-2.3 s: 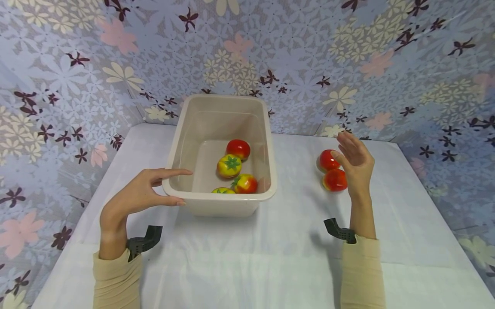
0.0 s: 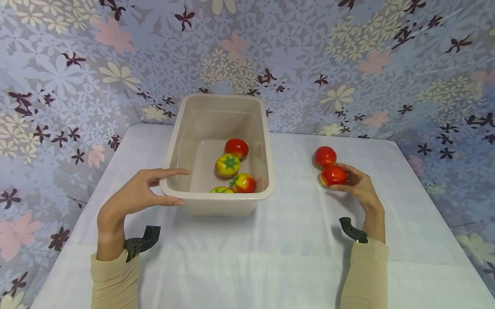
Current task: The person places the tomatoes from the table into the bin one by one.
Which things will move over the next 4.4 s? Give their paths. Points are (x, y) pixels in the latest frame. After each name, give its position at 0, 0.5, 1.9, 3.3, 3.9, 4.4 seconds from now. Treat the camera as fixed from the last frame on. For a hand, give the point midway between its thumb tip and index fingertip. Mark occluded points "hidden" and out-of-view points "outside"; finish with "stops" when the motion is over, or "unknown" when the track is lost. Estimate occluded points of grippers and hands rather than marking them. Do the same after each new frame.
red tomato with yellow top: (333, 177) (333, 176) (327, 159) (320, 141) (294, 143) (276, 150)
right hand: (338, 173) (338, 173) (334, 156) (330, 140) (305, 142) (286, 150)

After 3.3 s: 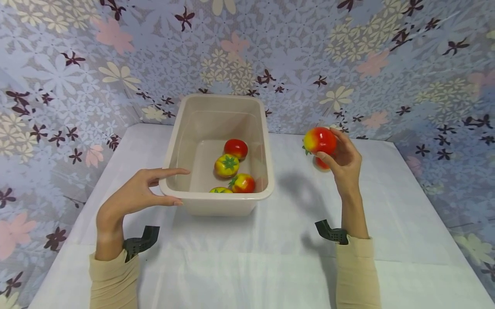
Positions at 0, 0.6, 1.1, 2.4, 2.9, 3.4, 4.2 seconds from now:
red tomato with yellow top: (319, 142) (294, 143) (276, 150) (202, 172) stops
right hand: (329, 141) (305, 142) (286, 150) (280, 154) (308, 142) (329, 140) (345, 146)

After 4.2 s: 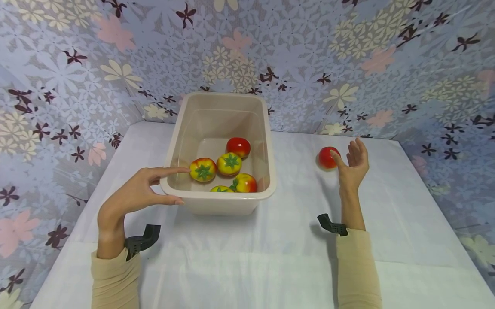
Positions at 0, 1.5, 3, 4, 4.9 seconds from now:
red tomato: (329, 157) (330, 158) (328, 156) (317, 136) (292, 136)
left hand: (193, 185) (192, 186) (192, 186) (185, 195) (189, 190)
right hand: (349, 145) (342, 156) (338, 156) (326, 138) (306, 139)

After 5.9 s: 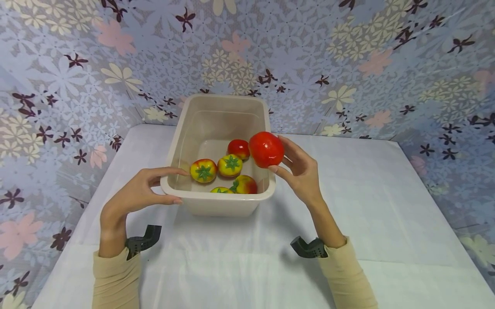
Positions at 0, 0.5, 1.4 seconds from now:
red tomato: (266, 149) (263, 151) (215, 175)

